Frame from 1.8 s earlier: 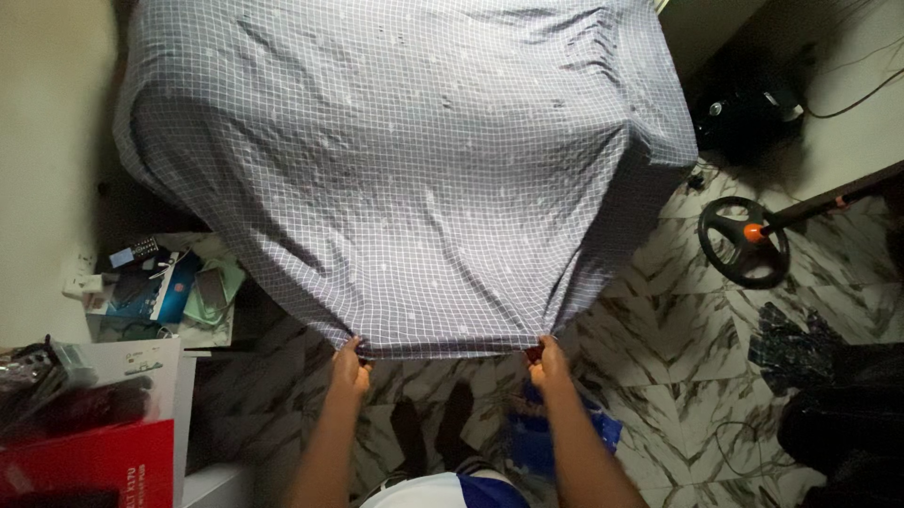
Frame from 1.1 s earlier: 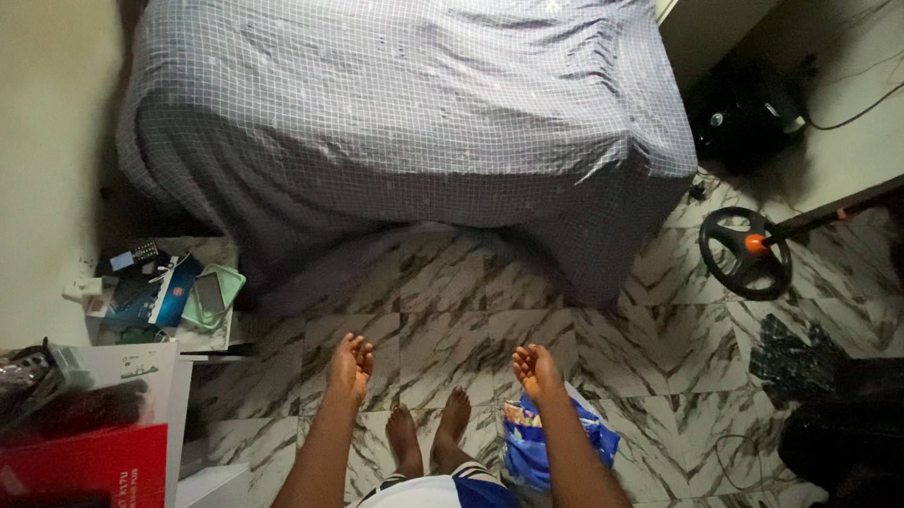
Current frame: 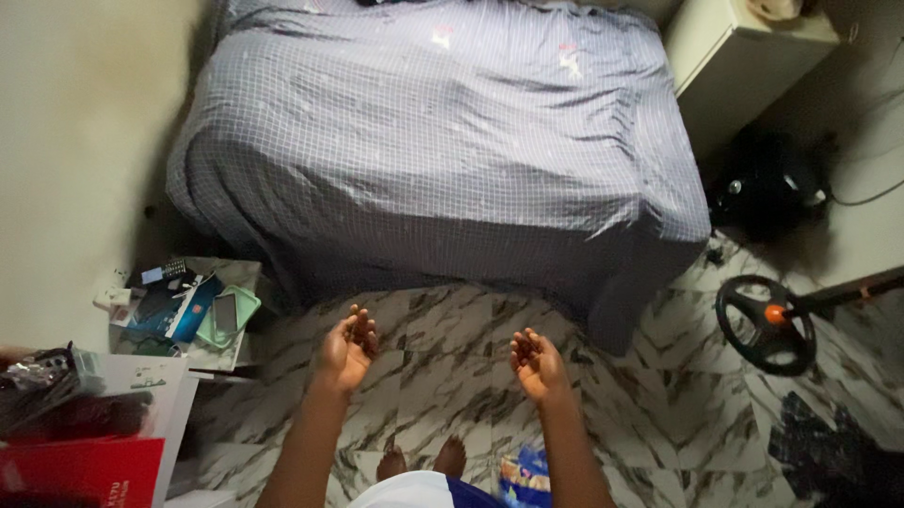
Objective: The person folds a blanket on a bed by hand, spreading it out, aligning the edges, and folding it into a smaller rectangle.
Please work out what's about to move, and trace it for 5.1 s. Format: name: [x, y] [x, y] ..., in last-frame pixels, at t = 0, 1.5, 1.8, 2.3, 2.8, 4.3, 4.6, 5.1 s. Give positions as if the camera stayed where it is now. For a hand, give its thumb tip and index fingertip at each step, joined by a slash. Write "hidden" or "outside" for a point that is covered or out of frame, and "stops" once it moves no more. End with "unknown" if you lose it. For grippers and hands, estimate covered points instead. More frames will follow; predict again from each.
left hand: [351, 320]/[357, 309] [222, 229]/[224, 219] [204, 201]/[208, 192] [229, 162]/[233, 155] [272, 119]/[274, 113] outside outside outside
right hand: [535, 336]/[527, 333] [377, 210]/[370, 213] [346, 189]/[340, 195] [348, 149]/[341, 155] [379, 106]/[373, 114] outside outside outside

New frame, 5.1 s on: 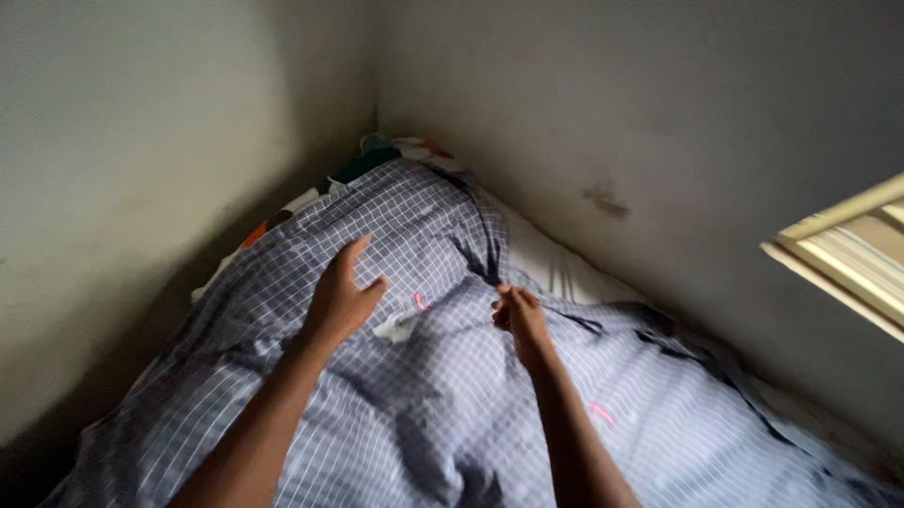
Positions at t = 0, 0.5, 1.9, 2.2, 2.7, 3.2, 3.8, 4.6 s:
grey-blue checked blanket: [445, 395] [434, 330] [419, 320] [413, 328] [414, 327] [431, 338] [438, 340] outside
left hand: [386, 281]/[363, 238] [394, 263]/[385, 223] [349, 224]/[314, 192] [318, 214]/[306, 210] [357, 227]/[320, 194] [393, 214]/[377, 184] [439, 281]/[437, 264] outside/[80, 405]
right hand: [512, 290]/[500, 293] [465, 189]/[470, 186] [405, 171]/[415, 178] [427, 160]/[440, 148] [437, 172]/[434, 160] [530, 238]/[542, 238] [546, 220]/[556, 216] [271, 357]/[259, 346]

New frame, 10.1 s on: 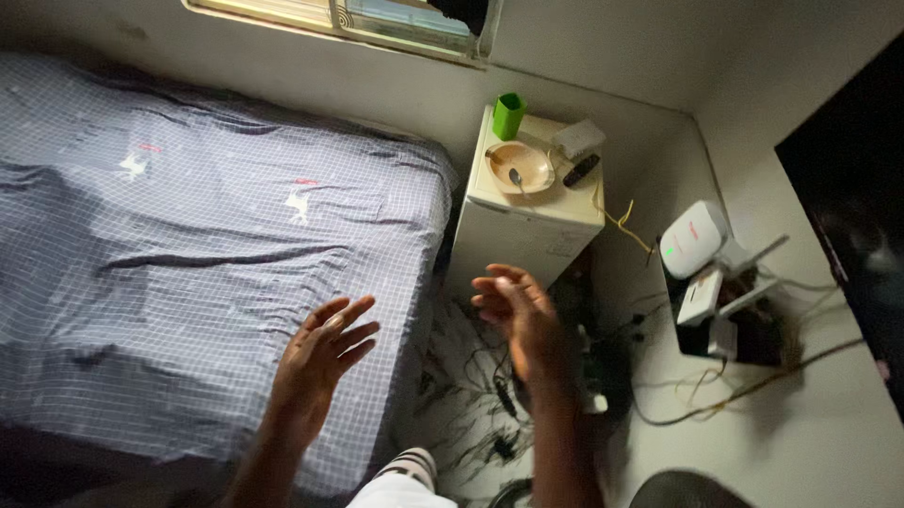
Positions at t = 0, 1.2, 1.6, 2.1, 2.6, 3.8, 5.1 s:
grey-blue checked blanket: [191, 275] [191, 275] [191, 275] [273, 194] [273, 199] [146, 195] [153, 275]
left hand: [332, 323]/[347, 304] [340, 132]/[345, 137] [367, 97]/[372, 103] [385, 102]/[388, 111] [384, 116]/[387, 126] [333, 199]/[336, 198] [325, 288]/[322, 283]
right hand: [502, 282]/[490, 274] [422, 143]/[417, 148] [419, 144]/[415, 146] [419, 140]/[419, 137] [420, 144]/[423, 147] [365, 174]/[376, 174] [393, 305]/[392, 294]

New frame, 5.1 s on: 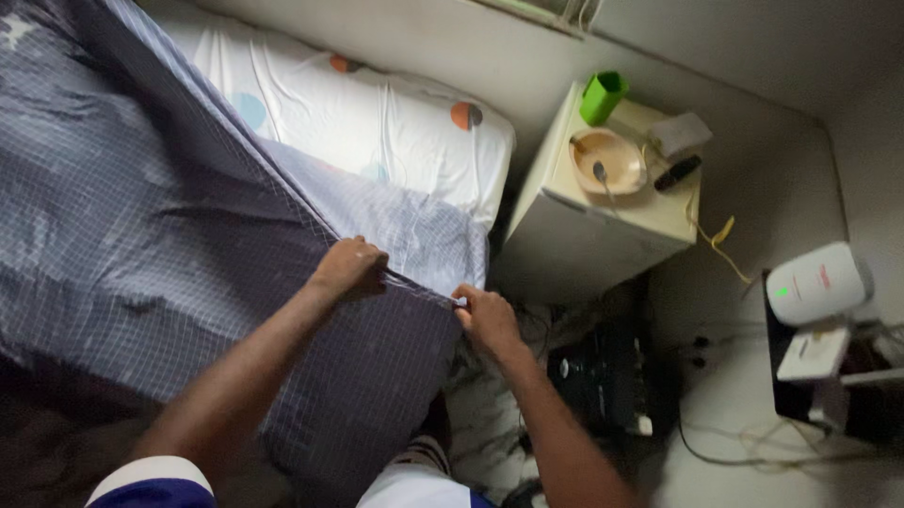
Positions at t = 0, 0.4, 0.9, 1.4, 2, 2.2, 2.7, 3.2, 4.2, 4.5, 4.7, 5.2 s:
grey-blue checked blanket: [212, 247] [157, 315] [95, 318] outside outside outside outside outside outside outside outside [169, 280]
left hand: [383, 277]/[380, 271] [339, 341]/[324, 321] [246, 368]/[229, 346] [60, 420]/[52, 406] outside/[12, 463] outside outside outside outside outside outside outside
right hand: [458, 312]/[457, 299] [456, 371]/[454, 356] [425, 437]/[418, 409] outside/[396, 506] outside outside outside outside outside outside outside outside

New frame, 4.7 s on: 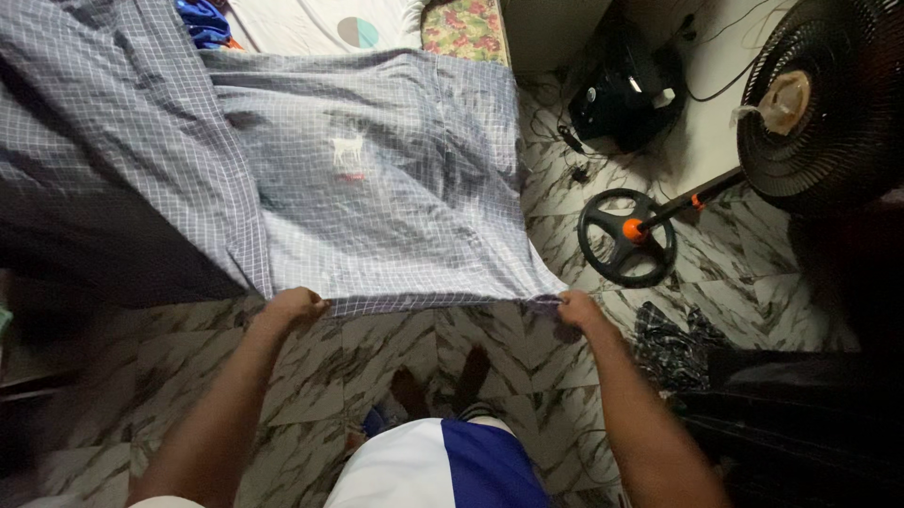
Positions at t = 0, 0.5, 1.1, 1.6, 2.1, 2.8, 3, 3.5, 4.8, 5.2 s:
grey-blue checked blanket: [268, 169] [239, 150] [239, 150] [239, 150] [239, 150] [239, 150] [239, 150] [239, 150] [212, 146] [215, 151]
left hand: [326, 305]/[320, 309] [337, 310]/[330, 306] [287, 243]/[302, 230] [112, 270]/[134, 245] outside outside outside outside outside/[23, 7] [5, 7]/[31, 17]
right hand: [560, 307]/[559, 296] [534, 312]/[538, 307] [473, 247]/[472, 238] [337, 223]/[335, 214] [205, 152]/[205, 151] [16, 41]/[26, 55] [6, 49]/[22, 61] outside [192, 71]/[213, 52] [183, 74]/[194, 75]

